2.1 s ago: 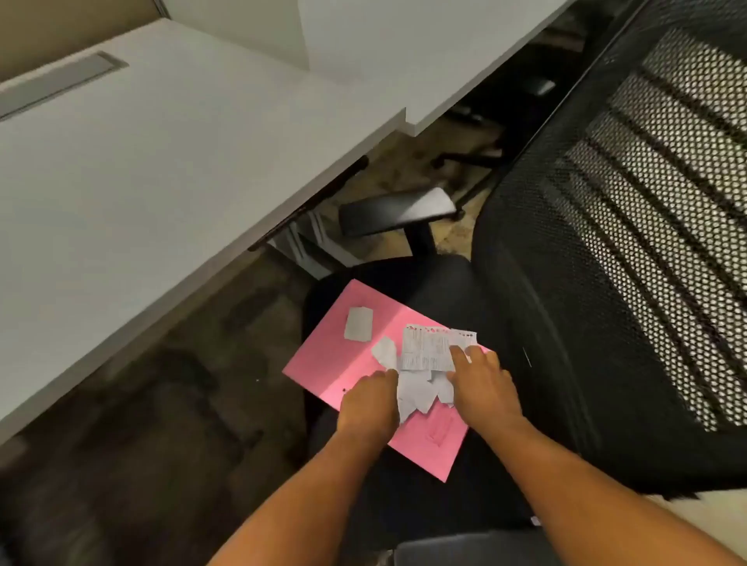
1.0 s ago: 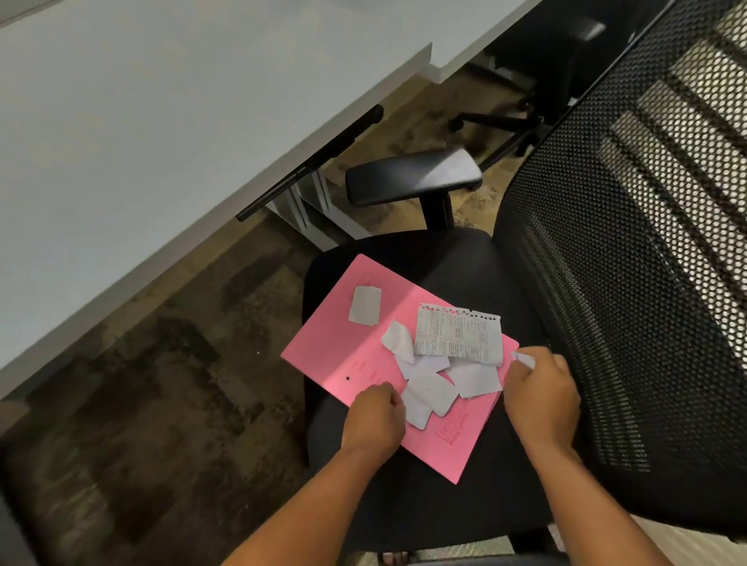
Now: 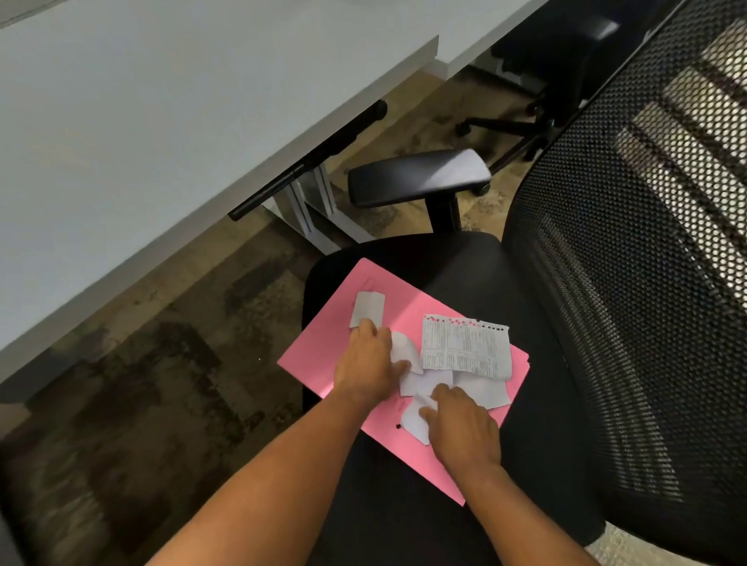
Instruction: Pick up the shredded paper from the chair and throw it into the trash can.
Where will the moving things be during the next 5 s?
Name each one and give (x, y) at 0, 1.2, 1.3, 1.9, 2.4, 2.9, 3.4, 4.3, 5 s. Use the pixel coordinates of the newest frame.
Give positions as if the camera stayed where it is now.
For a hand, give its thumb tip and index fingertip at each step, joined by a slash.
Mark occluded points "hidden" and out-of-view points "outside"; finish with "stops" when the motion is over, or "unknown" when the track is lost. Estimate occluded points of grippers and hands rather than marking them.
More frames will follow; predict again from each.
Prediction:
small white paper scraps: (397, 347) (381, 351) (379, 354) (242, 431) outside outside outside hidden hidden
bunch of torn white paper: (418, 420) (429, 424) (429, 423) (300, 429) outside outside outside hidden hidden
left hand: (406, 358)/(389, 339) (374, 349)/(376, 339) (368, 352)/(372, 344) (253, 422)/(261, 403) outside outside outside outside/(62, 564) (384, 411)/(369, 385)
right hand: (421, 400)/(432, 393) (420, 400)/(429, 399) (420, 399)/(432, 413) (307, 401)/(318, 419) outside/(144, 565) outside outside (131, 511)/(175, 471) (462, 375)/(483, 360)

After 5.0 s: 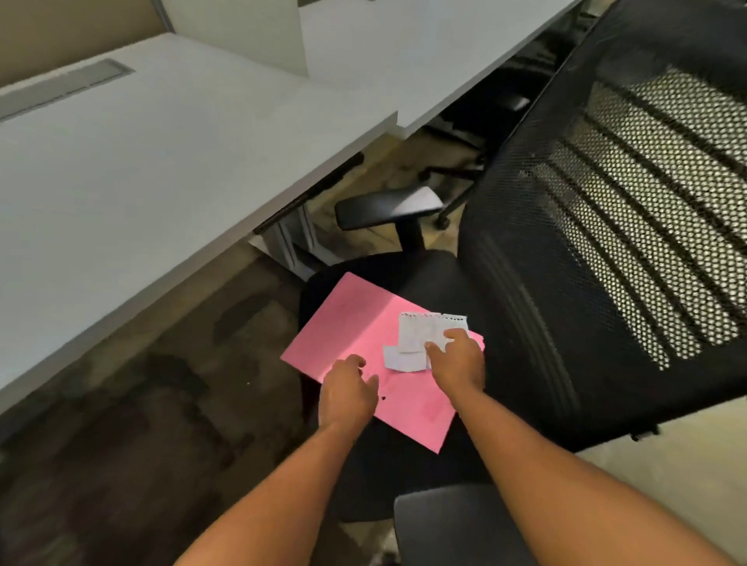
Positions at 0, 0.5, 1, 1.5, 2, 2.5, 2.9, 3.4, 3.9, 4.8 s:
printed notebook paper piece: (428, 331) (428, 331) (428, 331) (452, 339) (387, 322) (346, 345) (256, 402) outside outside outside
torn white paper scrap: (450, 364) (450, 364) (442, 368) (445, 373) (455, 354) (400, 346) (308, 380) (174, 524) outside hidden
left hand: (373, 373)/(360, 358) (402, 355)/(374, 340) (385, 341)/(388, 345) (431, 348)/(428, 347) (379, 337)/(373, 321) (338, 357)/(338, 352) (244, 416)/(239, 414) outside outside outside
right hand: (429, 343)/(444, 334) (442, 365)/(475, 359) (444, 374)/(455, 370) (444, 376)/(449, 368) (457, 365)/(463, 368) (406, 354)/(405, 356) (316, 389)/(320, 389) (176, 531)/(203, 510) outside outside

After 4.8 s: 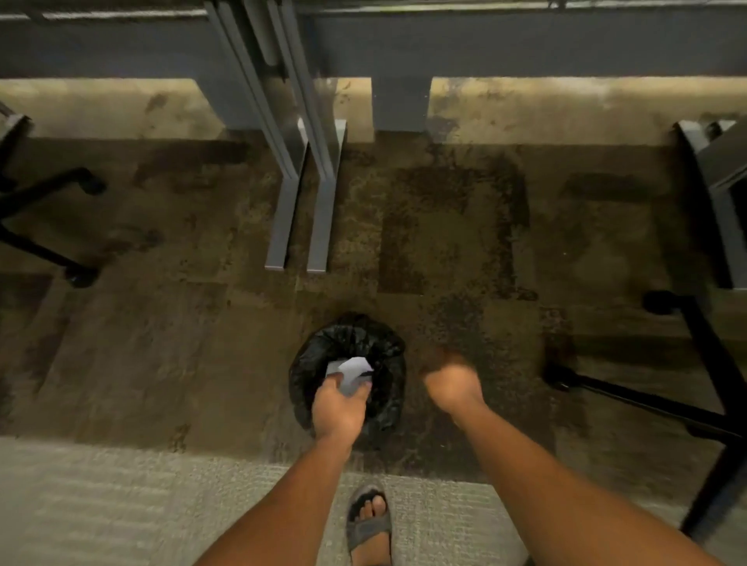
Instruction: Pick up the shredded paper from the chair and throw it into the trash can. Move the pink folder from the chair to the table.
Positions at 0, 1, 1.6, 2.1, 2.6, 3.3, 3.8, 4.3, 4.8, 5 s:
left hand: (366, 381)/(348, 378) outside outside outside outside unknown
right hand: (423, 369)/(425, 363) outside outside outside outside unknown

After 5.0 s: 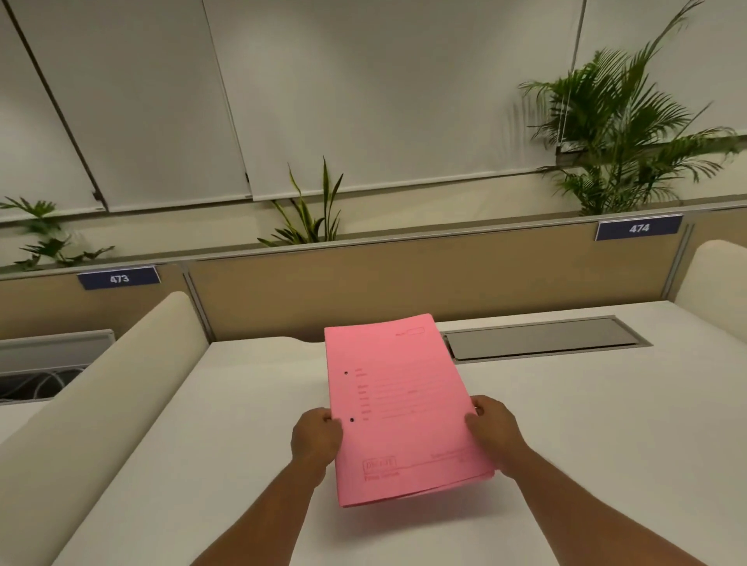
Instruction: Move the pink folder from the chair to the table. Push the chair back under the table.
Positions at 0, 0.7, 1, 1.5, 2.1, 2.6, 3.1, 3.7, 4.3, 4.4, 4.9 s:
pink folder: (405, 405) (398, 374) stops
left hand: (332, 424)/(349, 428) (346, 385)/(352, 393) (348, 373)/(349, 376) (345, 375)/(343, 382) (356, 392)/(349, 383) (364, 471)/(360, 448) outside outside unknown
right hand: (475, 419)/(460, 413) (452, 380)/(446, 382) (449, 367)/(447, 372) (446, 367)/(452, 367) (422, 381)/(424, 360) (459, 460)/(445, 421) outside outside unknown

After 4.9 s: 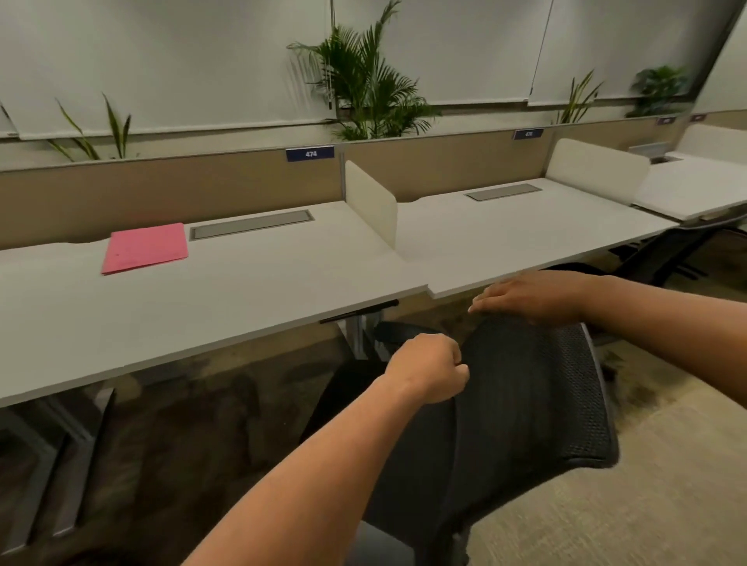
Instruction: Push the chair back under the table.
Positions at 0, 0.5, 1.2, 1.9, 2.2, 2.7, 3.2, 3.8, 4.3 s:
black mesh office chair: (473, 426) (462, 424) (439, 417) (337, 439) (307, 423) (290, 411) (269, 408) stops
left hand: (464, 365)/(456, 375) (599, 392)/(558, 378) (590, 406)/(541, 349) (380, 411)/(383, 357) (285, 401)/(281, 366) (226, 368)/(219, 345) (144, 362)/(147, 344) (144, 359)/(145, 347) (162, 357)/(164, 335)
right hand: (522, 312)/(469, 304) (607, 333)/(547, 325) (568, 335)/(519, 321) (421, 352)/(404, 334) (353, 351)/(352, 338) (289, 337)/(299, 329) (234, 345)/(240, 341) (231, 335)/(237, 327) (240, 332)/(250, 325)

